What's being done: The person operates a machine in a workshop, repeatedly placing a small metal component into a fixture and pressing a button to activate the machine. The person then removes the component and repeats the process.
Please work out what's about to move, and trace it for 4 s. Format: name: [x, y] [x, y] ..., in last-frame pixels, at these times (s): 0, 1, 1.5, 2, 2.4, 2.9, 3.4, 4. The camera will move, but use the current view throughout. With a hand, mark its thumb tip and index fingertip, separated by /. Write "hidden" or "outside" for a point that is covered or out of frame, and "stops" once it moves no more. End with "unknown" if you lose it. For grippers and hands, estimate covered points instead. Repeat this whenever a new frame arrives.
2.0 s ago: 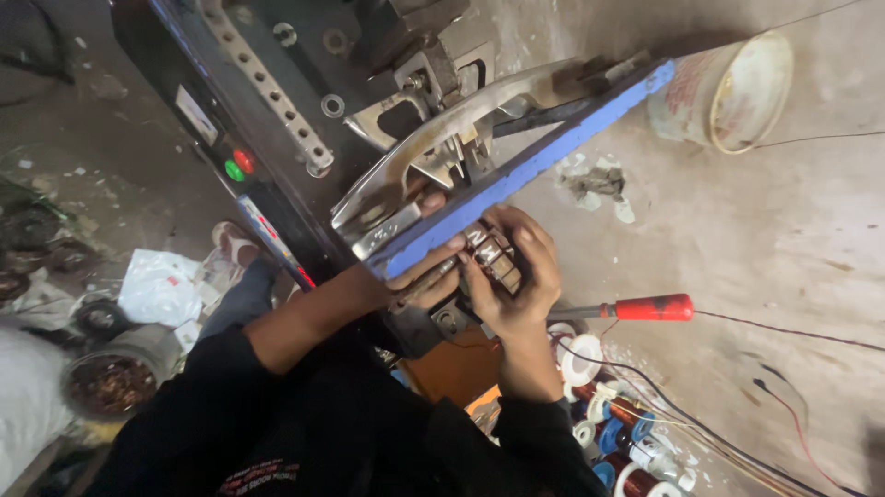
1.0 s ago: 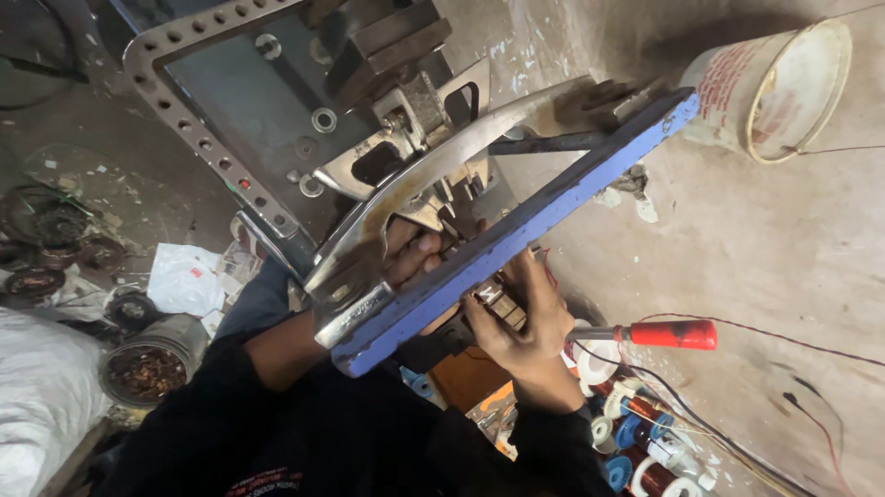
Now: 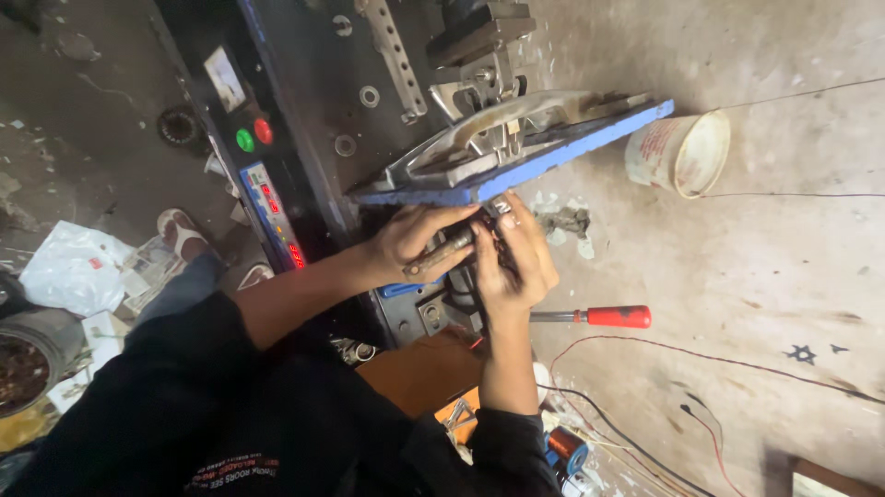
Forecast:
round metal stator with copper coils and shaft: [494, 232] [501, 231] [502, 208] [509, 199] [494, 218] [496, 230] [496, 231] [504, 223]
left hand: [471, 240]/[469, 206] [458, 188]/[484, 178] [466, 172]/[494, 156] [479, 157]/[499, 146] [454, 184]/[484, 177] [252, 196]/[223, 166] [226, 179]/[226, 160] [463, 192]/[495, 177]
right hand: [477, 221]/[506, 213] [503, 216]/[518, 204] [501, 196]/[519, 178] [495, 192]/[515, 171] [491, 196]/[507, 179] [496, 193]/[514, 179] [495, 193]/[520, 178] [490, 197]/[514, 183]

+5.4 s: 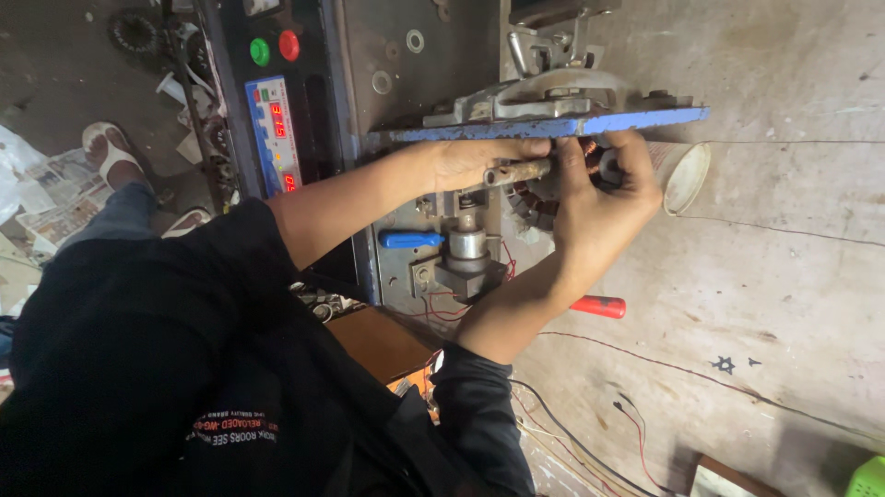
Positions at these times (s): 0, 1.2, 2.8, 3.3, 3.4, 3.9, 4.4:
round metal stator with copper coils and shaft: [556, 175] [546, 162] [581, 153] [583, 175] [577, 174] [573, 168] [599, 177]
left hand: [538, 146]/[549, 138] [517, 140]/[542, 129] [254, 207]/[256, 173] unknown
right hand: [567, 138]/[589, 128] [551, 133]/[582, 115] [581, 128]/[609, 128] [579, 149]/[609, 142] [577, 147]/[606, 141] [574, 144]/[605, 132] [598, 144]/[629, 133]

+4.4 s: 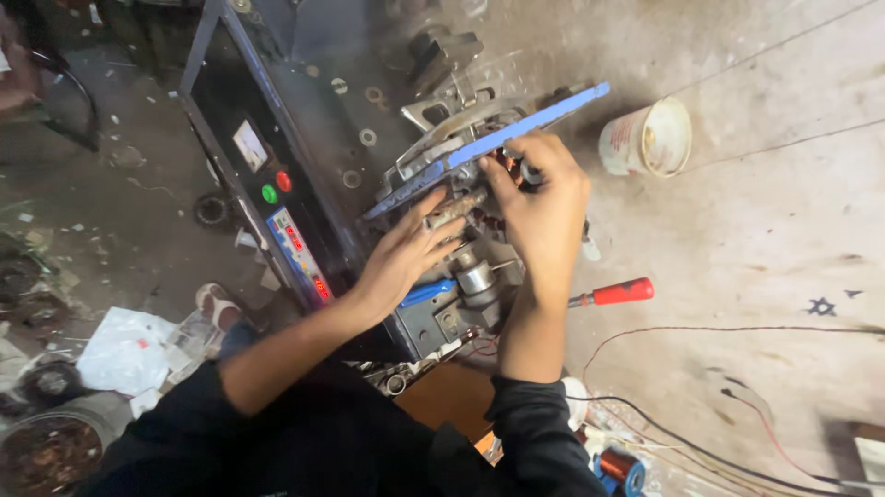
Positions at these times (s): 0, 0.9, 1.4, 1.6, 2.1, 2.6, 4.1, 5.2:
left hand: [422, 230]/[440, 201] [473, 179]/[483, 165] [478, 178]/[488, 164] [470, 176]/[481, 162] [473, 178]/[484, 162] [477, 178]/[488, 166] [290, 103]/[293, 91] outside

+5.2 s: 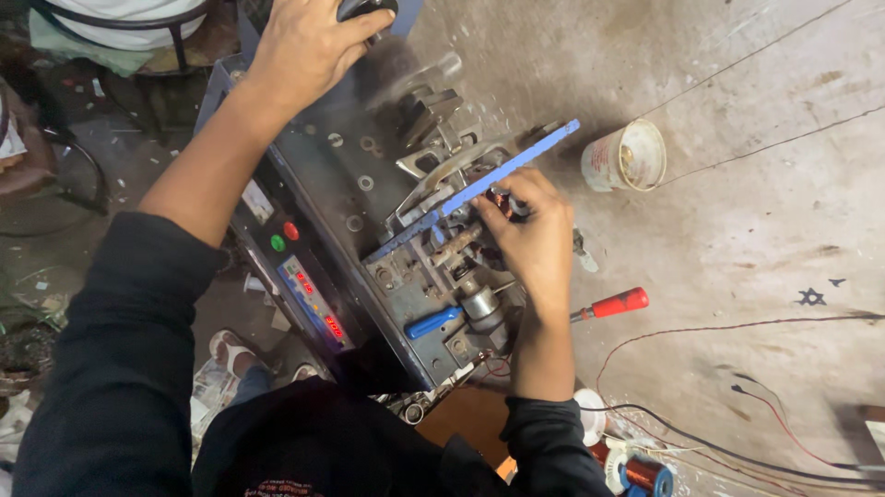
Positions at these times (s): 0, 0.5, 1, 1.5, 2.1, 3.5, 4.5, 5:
round metal stator with copper coils and shaft: [499, 218] [498, 219] [498, 220] [498, 221] [492, 223] [486, 243] [512, 251] [494, 239]
left hand: [359, 51]/[379, 22] [359, 52]/[380, 21] [356, 49]/[380, 19] [358, 53]/[374, 26] [315, 58]/[319, 41] [481, 271]/[479, 230] [470, 230]/[485, 218] [459, 214]/[478, 208]
right hand: [480, 202]/[492, 182] [478, 201]/[491, 181] [480, 203]/[489, 183] [479, 203]/[490, 182] [476, 200]/[489, 176] [488, 244]/[503, 212] [510, 237]/[517, 222] [489, 220]/[492, 206]

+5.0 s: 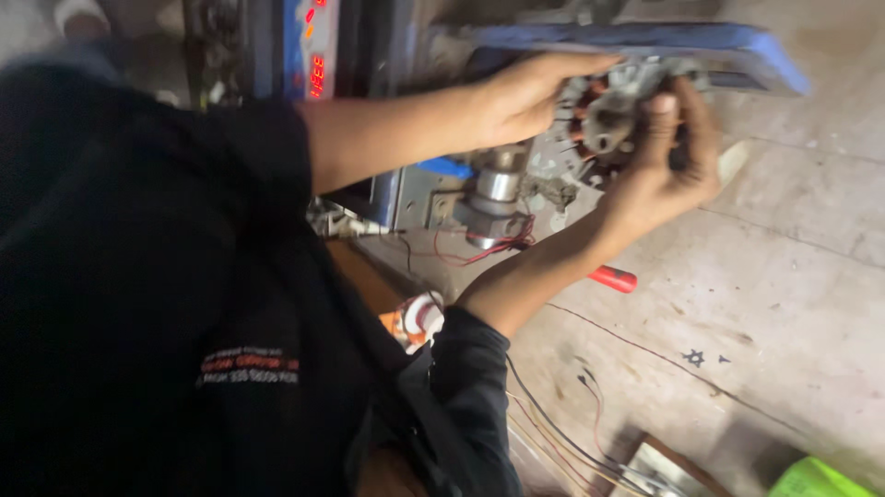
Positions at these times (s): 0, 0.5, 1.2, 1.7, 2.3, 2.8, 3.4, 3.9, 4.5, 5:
round metal stator with copper coils and shaft: [624, 121] [628, 109] [634, 111] [632, 120] [650, 125] [646, 135] [654, 133] [652, 132] stops
left hand: [608, 60]/[625, 72] [611, 51]/[626, 56] [512, 115]/[525, 98] [292, 31]/outside [476, 124]/[501, 100] [621, 83]/[634, 74] [606, 92]/[626, 93] [608, 93]/[619, 88] [601, 96]/[614, 92] [609, 97]/[620, 83]
right hand: [664, 96]/[679, 82] [659, 80]/[677, 64] [657, 73]/[695, 63] [651, 88]/[679, 88] [669, 81]/[704, 71] [674, 88]/[711, 78] [685, 91]/[723, 75] [688, 92]/[725, 75] [687, 93]/[726, 76] [689, 93]/[731, 69]

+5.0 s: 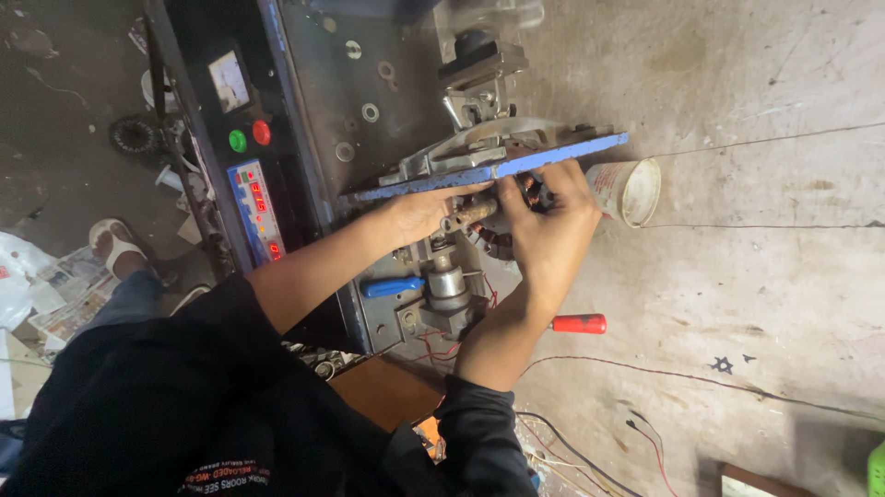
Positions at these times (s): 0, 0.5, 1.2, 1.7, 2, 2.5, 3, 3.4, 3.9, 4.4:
round metal stator with copper coils and shaft: [510, 208] [511, 206] [510, 203] [515, 191] [514, 181] [509, 187] [514, 202] [515, 209] stops
left hand: [480, 186]/[488, 171] [480, 186]/[489, 174] [462, 175]/[472, 168] [458, 180]/[465, 176] [461, 183]/[466, 181] [463, 180]/[467, 181] [456, 174]/[473, 168] [476, 185]/[488, 172] stops
right hand: [505, 178]/[522, 154] [507, 178]/[523, 151] [525, 167]/[546, 136] [528, 149]/[555, 113] [530, 143]/[556, 106] [519, 149]/[547, 117] [523, 174]/[543, 136] [519, 181]/[539, 149] stops

